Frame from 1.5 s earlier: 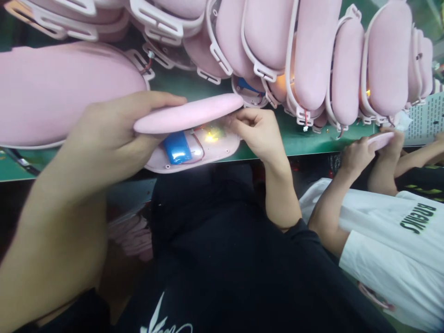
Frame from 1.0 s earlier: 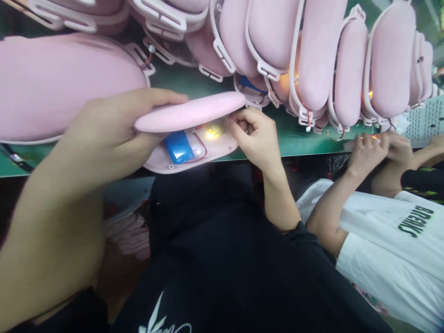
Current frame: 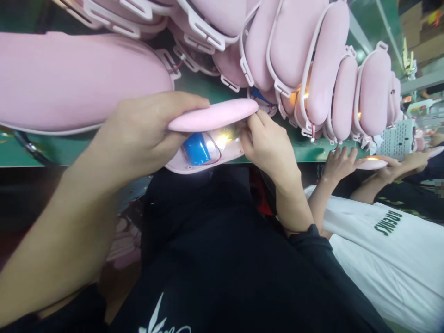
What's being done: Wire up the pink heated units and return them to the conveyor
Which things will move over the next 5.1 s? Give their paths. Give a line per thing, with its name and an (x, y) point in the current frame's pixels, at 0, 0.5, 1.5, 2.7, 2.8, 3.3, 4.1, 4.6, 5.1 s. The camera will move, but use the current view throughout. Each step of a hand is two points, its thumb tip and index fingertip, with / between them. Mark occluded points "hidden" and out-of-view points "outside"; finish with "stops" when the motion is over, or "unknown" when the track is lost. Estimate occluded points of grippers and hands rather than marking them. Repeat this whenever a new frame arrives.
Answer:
pink heated unit: (210, 131) (215, 130) (218, 132) (215, 124) stops
left hand: (191, 121)/(209, 105) (194, 117)/(215, 103) (202, 117)/(216, 106) (191, 110)/(221, 102) (194, 103)/(217, 98) (191, 102)/(218, 94) (190, 104)/(213, 92) (191, 107)/(216, 96) (201, 110)/(217, 97)
right hand: (244, 127)/(239, 122) (261, 123)/(246, 120) (242, 134)/(232, 133) (235, 120)/(231, 127) (231, 117)/(224, 128) (243, 124)/(233, 118) (237, 125)/(233, 125) (237, 127)/(227, 126) (226, 130)/(214, 123)

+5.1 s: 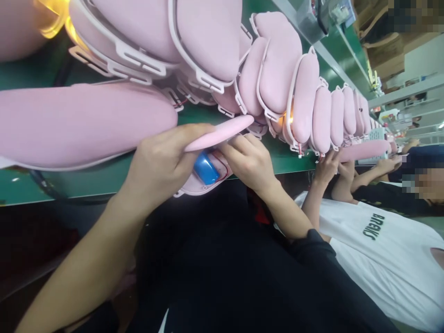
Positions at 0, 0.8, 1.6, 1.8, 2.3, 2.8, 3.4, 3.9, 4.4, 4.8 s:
pink heated unit: (214, 150) (217, 152) (221, 154) stops
left hand: (203, 141)/(216, 129) (199, 143)/(216, 131) (202, 147)/(219, 134) (199, 150)/(220, 135) (198, 150)/(221, 138) (198, 149)/(221, 138) (197, 149)/(220, 138) (196, 152)/(221, 137) stops
right hand: (223, 152)/(212, 146) (237, 147)/(232, 151) (228, 142)/(231, 131) (230, 143)/(234, 139) (232, 152)/(227, 151) (231, 150)/(227, 153) (235, 149)/(230, 151) (235, 149)/(231, 150) (233, 150)/(228, 152) (224, 157)/(225, 160)

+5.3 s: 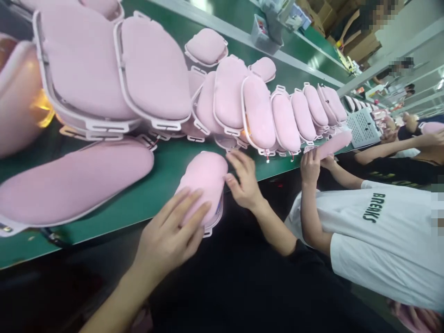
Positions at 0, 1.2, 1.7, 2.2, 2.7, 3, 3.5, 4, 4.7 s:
pink heated unit: (203, 188) (274, 171) (280, 167) (286, 163) stops
pink heated unit: (262, 69) (262, 69) (270, 68) (191, 172) (187, 172) (185, 175) (187, 176) stops
right hand: (229, 177)/(226, 159) (312, 161)/(310, 154) (333, 155)/(331, 145) unknown

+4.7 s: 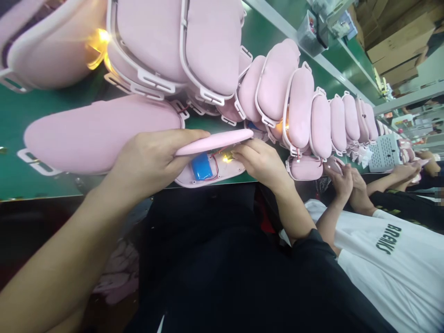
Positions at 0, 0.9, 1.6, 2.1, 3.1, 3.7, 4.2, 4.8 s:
left hand: (187, 144)/(208, 134) (190, 144)/(208, 134) (191, 145)/(212, 135) (190, 142)/(210, 134) (191, 149)/(207, 138) (193, 148)/(207, 138) (195, 150)/(208, 140) (191, 147)/(205, 136)
right hand: (235, 153)/(229, 151) (230, 151)/(225, 152) (229, 154)/(221, 153) (226, 147)/(221, 145) (238, 155)/(234, 155) (205, 157)/(212, 160) (201, 155)/(210, 161) (221, 153)/(224, 158)

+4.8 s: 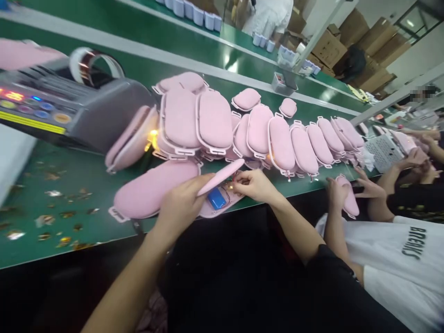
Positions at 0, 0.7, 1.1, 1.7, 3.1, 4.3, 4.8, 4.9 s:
pink heated unit: (221, 188) (223, 188) (225, 188) (225, 188) (218, 194) (319, 184) stops
pink heated unit: (288, 107) (288, 107) (288, 107) (288, 107) (288, 107) (288, 107) (312, 105) (303, 116)
left hand: (206, 186)/(215, 176) (206, 188)/(215, 178) (203, 189)/(216, 178) (205, 189)/(217, 178) (232, 208)/(227, 187) (314, 109)/(303, 103) (312, 113)/(305, 101) unknown
right hand: (228, 186)/(230, 189) (235, 181)/(231, 181) (234, 179)/(230, 180) (234, 180)/(230, 181) (228, 187)/(230, 175) (352, 185)/(338, 171) (344, 174)/(334, 165) (347, 174)/(333, 167)

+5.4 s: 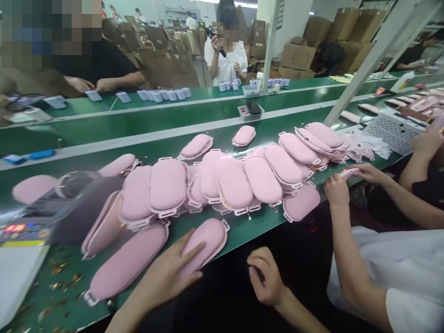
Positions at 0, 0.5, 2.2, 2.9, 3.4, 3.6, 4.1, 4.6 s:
pink heated unit: (203, 245) (193, 244) (198, 241) (197, 247) (203, 228) (202, 232) (197, 244) (199, 241)
pink heated unit: (244, 135) (244, 135) (202, 143) (155, 252) (161, 243) stops
pink heated unit: (196, 146) (196, 146) (196, 146) (196, 146) (223, 138) (221, 140) (136, 164) (111, 258)
left hand: (195, 266)/(204, 243) (174, 242)/(182, 231) (194, 160)/(193, 132) (154, 273)/(151, 245) (224, 143)/(219, 137) (224, 144)/(219, 139) (140, 180)/(132, 153) (100, 283)/(97, 253)
right hand: (253, 268)/(242, 259) (205, 242)/(204, 240) (219, 246)/(208, 224) (220, 256)/(209, 223) (221, 241)/(205, 231) unknown

